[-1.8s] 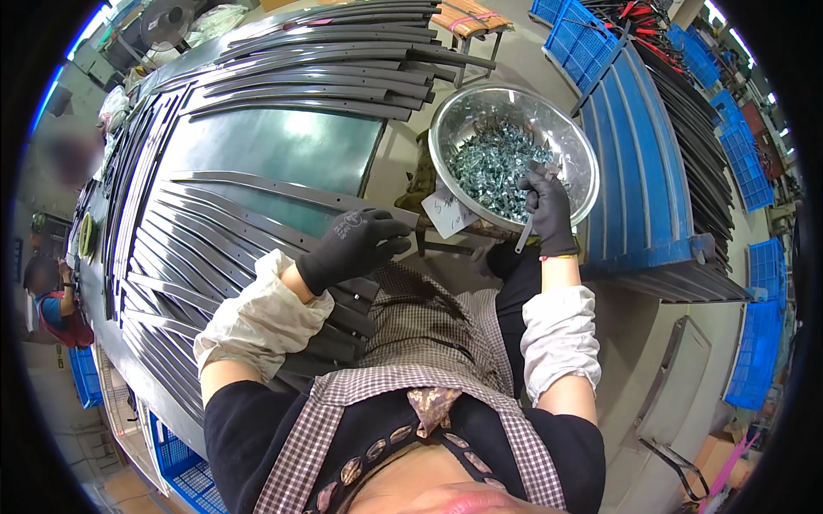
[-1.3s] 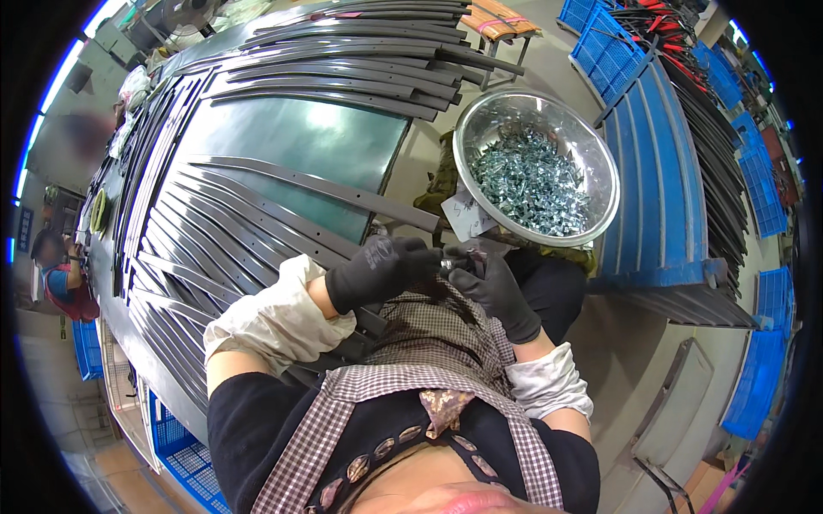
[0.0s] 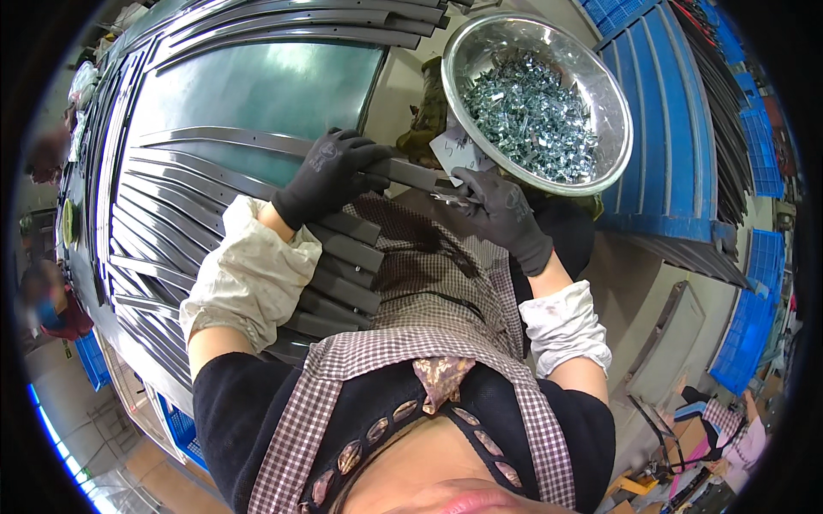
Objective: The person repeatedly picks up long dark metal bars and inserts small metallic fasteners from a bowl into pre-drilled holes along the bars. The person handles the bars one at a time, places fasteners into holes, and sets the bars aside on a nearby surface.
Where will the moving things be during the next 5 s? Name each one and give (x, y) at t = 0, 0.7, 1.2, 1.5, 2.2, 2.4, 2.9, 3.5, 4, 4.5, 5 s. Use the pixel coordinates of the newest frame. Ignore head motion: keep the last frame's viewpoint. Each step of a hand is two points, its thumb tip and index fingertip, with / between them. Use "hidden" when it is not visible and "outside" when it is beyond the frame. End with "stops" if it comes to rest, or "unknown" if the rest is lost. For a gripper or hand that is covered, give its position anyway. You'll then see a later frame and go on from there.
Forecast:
long dark curved metal bar: (292, 146) (296, 150) (286, 152) (247, 181) stops
long dark curved metal bar: (285, 33) (285, 33) (285, 33) (285, 33) (296, 28) (281, 76) (282, 145) (282, 145) (268, 150) (284, 153) (280, 155)
thin flat metal insertion tool: (455, 199) (462, 204) (508, 180) hidden hidden hidden hidden hidden (467, 203) (444, 197) (442, 188)
small silver clip fastener: hidden hidden hidden hidden hidden (547, 119) (424, 209) (412, 204) (453, 204) (424, 192) hidden
left hand: (382, 186)/(389, 152) (381, 191)/(391, 159) (379, 195)/(399, 168) (343, 289)/(366, 263) (343, 56)/(348, 27) (345, 122)/(352, 101) (397, 225)/(409, 198) (391, 235)/(403, 232) (378, 172)/(391, 141) (367, 186)/(379, 152) (375, 184)/(386, 153)
right hand: (446, 211)/(456, 170) (465, 216)/(464, 203) (508, 186)/(521, 190) (521, 149)/(533, 120) (530, 127)/(537, 123) (535, 117)/(542, 125) (436, 189)/(436, 173) (411, 243)/(420, 208) (458, 211)/(461, 189) (434, 203)/(437, 176) (447, 189)/(452, 176)

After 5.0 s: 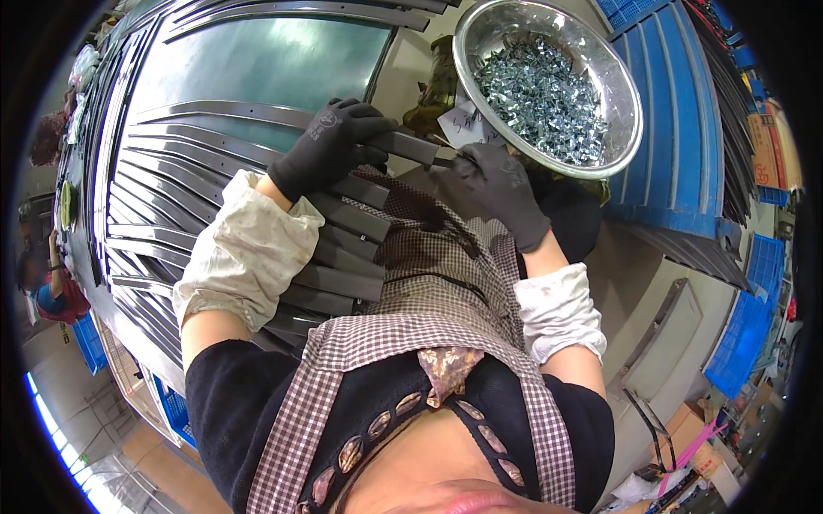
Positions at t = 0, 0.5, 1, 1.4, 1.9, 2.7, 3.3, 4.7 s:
long dark curved metal bar: (285, 117) (284, 117) (253, 104) (261, 104) (285, 102) (287, 98) (293, 100) hidden
long dark curved metal bar: (293, 10) (293, 10) (293, 10) (293, 10) (293, 10) (293, 10) (293, 10) (298, 66)
thin flat metal insertion tool: (450, 163) (454, 169) (460, 159) (465, 151) (460, 154) (458, 147) (456, 153) hidden
left hand: (381, 156)/(394, 125) (382, 156)/(396, 124) (410, 138)/(420, 113) (397, 136)/(408, 112) (389, 138)/(399, 104) (387, 138)/(399, 108) (387, 142)/(400, 116) (362, 99)/(365, 77)
right hand: (455, 165)/(461, 152) (462, 184)/(461, 170) (494, 172)/(495, 167) (476, 160)/(481, 153) (461, 169)/(468, 160) (459, 158)/(463, 156) (452, 163)/(465, 160) (541, 106)/(545, 101)

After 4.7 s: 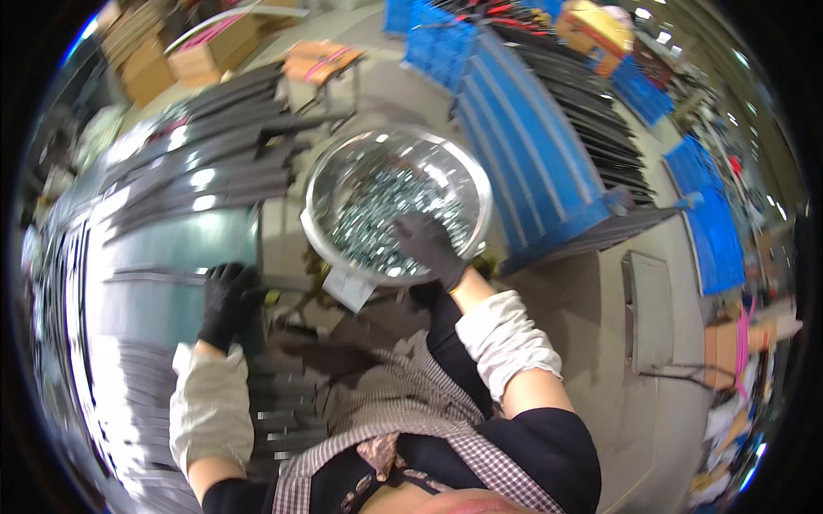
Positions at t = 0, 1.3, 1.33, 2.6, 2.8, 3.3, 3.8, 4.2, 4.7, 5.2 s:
long dark curved metal bar: (206, 279) (210, 324) (210, 324) (217, 321) (219, 322) (191, 353) (191, 353) (191, 353) hidden hidden
long dark curved metal bar: (186, 209) (186, 209) (186, 209) (186, 209) (186, 209) (186, 209) (186, 209) (186, 209) (186, 212) (213, 287)
thin flat metal insertion tool: hidden (355, 332) (354, 326) (351, 318) (347, 317) hidden hidden hidden hidden (405, 263)
small silver clip fastener: hidden (342, 336) (343, 334) (335, 318) hidden hidden hidden hidden hidden hidden
small silver clip fastener: hidden hidden hidden hidden hidden hidden hidden hidden (395, 233) (386, 275)
left hand: (261, 293)/(255, 274) (311, 349)/(314, 314) (305, 342)/(306, 307) (292, 333)/(290, 306) (291, 333)/(290, 308) (289, 366)/(299, 343) (231, 251)/(219, 206) (242, 234)/(232, 204) (238, 205)/(224, 186) (268, 294)/(263, 269)
right hand: (394, 230)/(397, 222) (353, 349)/(349, 324) (353, 343)/(348, 319) (359, 326)/(359, 317) (346, 330)/(348, 320) (393, 252)/(402, 229) (401, 243)/(402, 236) (401, 238)/(406, 229) (391, 245)/(388, 231) (387, 281)/(382, 270)

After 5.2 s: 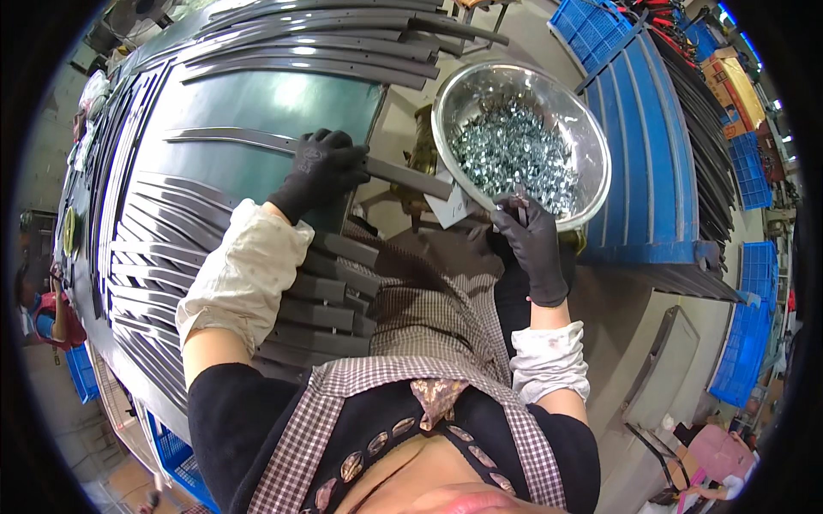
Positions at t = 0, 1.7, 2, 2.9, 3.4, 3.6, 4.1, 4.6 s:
long dark curved metal bar: (302, 148) (264, 170) (259, 162) (264, 159) (266, 157) (266, 157) (262, 159) (287, 173)
thin flat metal insertion tool: (521, 203) (470, 245) hidden hidden hidden hidden hidden (474, 248)
small silver clip fastener: (496, 206) (449, 257) (460, 246) (445, 248) (441, 251) (438, 251) (437, 249) (449, 262)
left hand: (359, 176)/(364, 149) (402, 206)/(417, 185) (414, 207)/(422, 190) (423, 206)/(423, 190) (424, 204)/(424, 190) (424, 204)/(425, 190) (423, 205)/(422, 190) (392, 202)/(400, 173)
right hand: (496, 213)/(494, 199) (454, 273)/(447, 248) (465, 265)/(460, 242) (451, 268)/(447, 244) (447, 268)/(443, 245) (445, 268)/(441, 244) (441, 267)/(437, 244) (449, 279)/(449, 247)

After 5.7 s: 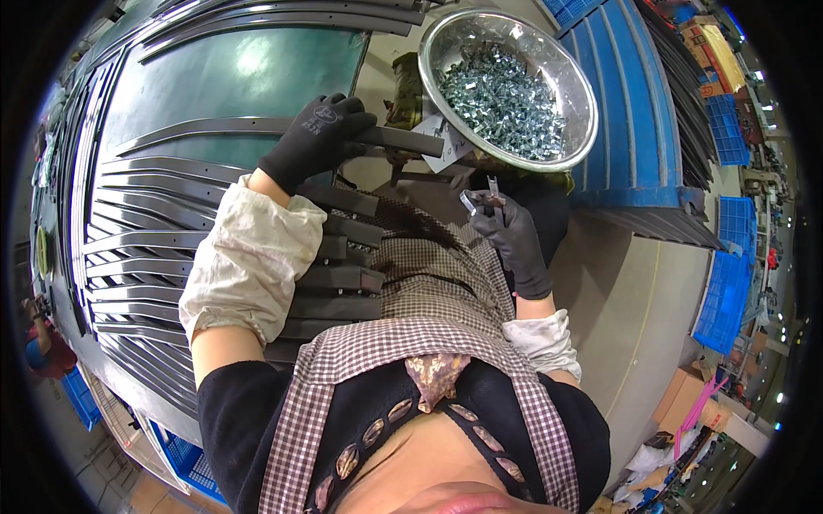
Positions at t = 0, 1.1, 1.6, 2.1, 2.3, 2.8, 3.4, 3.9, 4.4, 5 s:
long dark curved metal bar: (276, 126) (240, 130) (221, 157) (129, 213) (89, 275) (113, 397) (109, 362) (98, 354) stops
long dark curved metal bar: (273, 21) (273, 21) (273, 21) (273, 21) (273, 21) (273, 21) (273, 21) (273, 21) (273, 21) (272, 60)
thin flat metal insertion tool: (495, 197) (466, 166) (396, 191) (369, 233) (377, 230) (351, 250) (349, 254) (374, 246) (463, 214) (476, 177)
small silver clip fastener: (468, 203) (448, 179) (373, 217) (347, 260) (352, 257) (337, 278) (335, 272) (348, 266) (433, 229) (456, 196)
left hand: (362, 146)/(370, 124) (373, 165)/(388, 135) (293, 173)/(298, 173) (200, 221)/(208, 207) (140, 306)/(144, 272) (148, 401)/(147, 402) (149, 380)/(152, 389) (126, 365)/(115, 367) (287, 77)/(286, 50) (369, 95)/(370, 72)
right hand: (474, 220)/(473, 205) (458, 190)/(445, 175) (384, 235)/(373, 213) (366, 276)/(331, 242) (370, 273)/(337, 244) (359, 295)/(332, 267) (346, 290)/(328, 260) (359, 286)/(345, 251) (442, 244)/(434, 213) (467, 211)/(457, 188)

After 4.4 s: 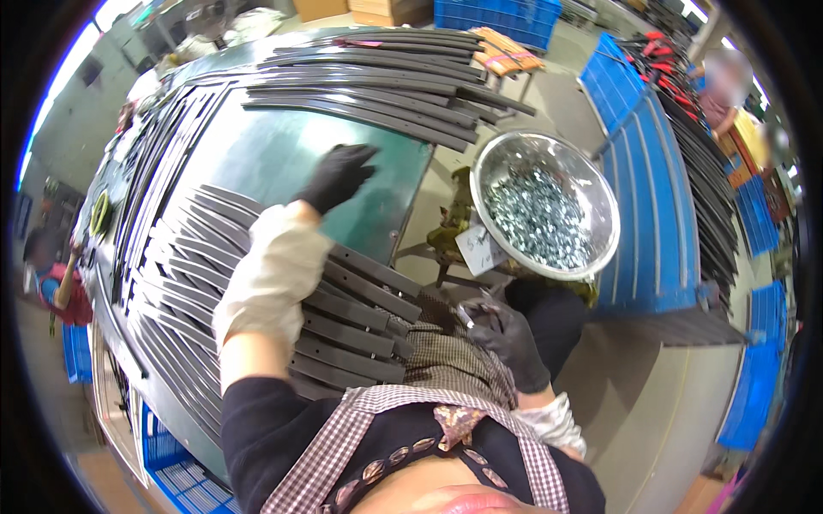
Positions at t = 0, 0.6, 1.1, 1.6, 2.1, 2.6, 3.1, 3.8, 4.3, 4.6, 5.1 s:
long dark curved metal bar: (360, 114) (356, 149) (348, 219) (350, 222) (349, 223) (354, 229) (323, 213) hidden hidden hidden hidden
long dark curved metal bar: (364, 103) (364, 103) (364, 103) (364, 103) (364, 103) (364, 103) (364, 103) (364, 103) (353, 106) (353, 160) (366, 184)
thin flat metal insertion tool: (490, 308) (506, 280) (495, 287) (482, 290) (481, 284) (475, 291) hidden hidden hidden hidden hidden
small silver clip fastener: (464, 317) (488, 294) (474, 284) (468, 287) hidden hidden hidden hidden hidden hidden hidden
small silver clip fastener: hidden hidden hidden hidden hidden hidden hidden hidden (544, 221) (556, 220) (494, 262)
left hand: (368, 169)/(371, 146) (431, 199)/(434, 179) (417, 266)/(428, 242) (420, 272)/(431, 247) (416, 271)/(427, 246) (417, 271)/(428, 252) (425, 269)/(446, 254) (405, 147)/(409, 106) (407, 138)/(412, 109) (408, 199)/(419, 175) (448, 272)/(466, 244)
right hand: (470, 330)/(467, 305) (494, 308)/(490, 288) (480, 296)/(484, 275) (477, 296)/(479, 273) (481, 295)/(483, 286) (478, 297)/(479, 290) (527, 279)/(533, 276) (541, 239)/(545, 227) (544, 231)/(553, 229) (549, 222)/(554, 224) (498, 274)/(489, 265)

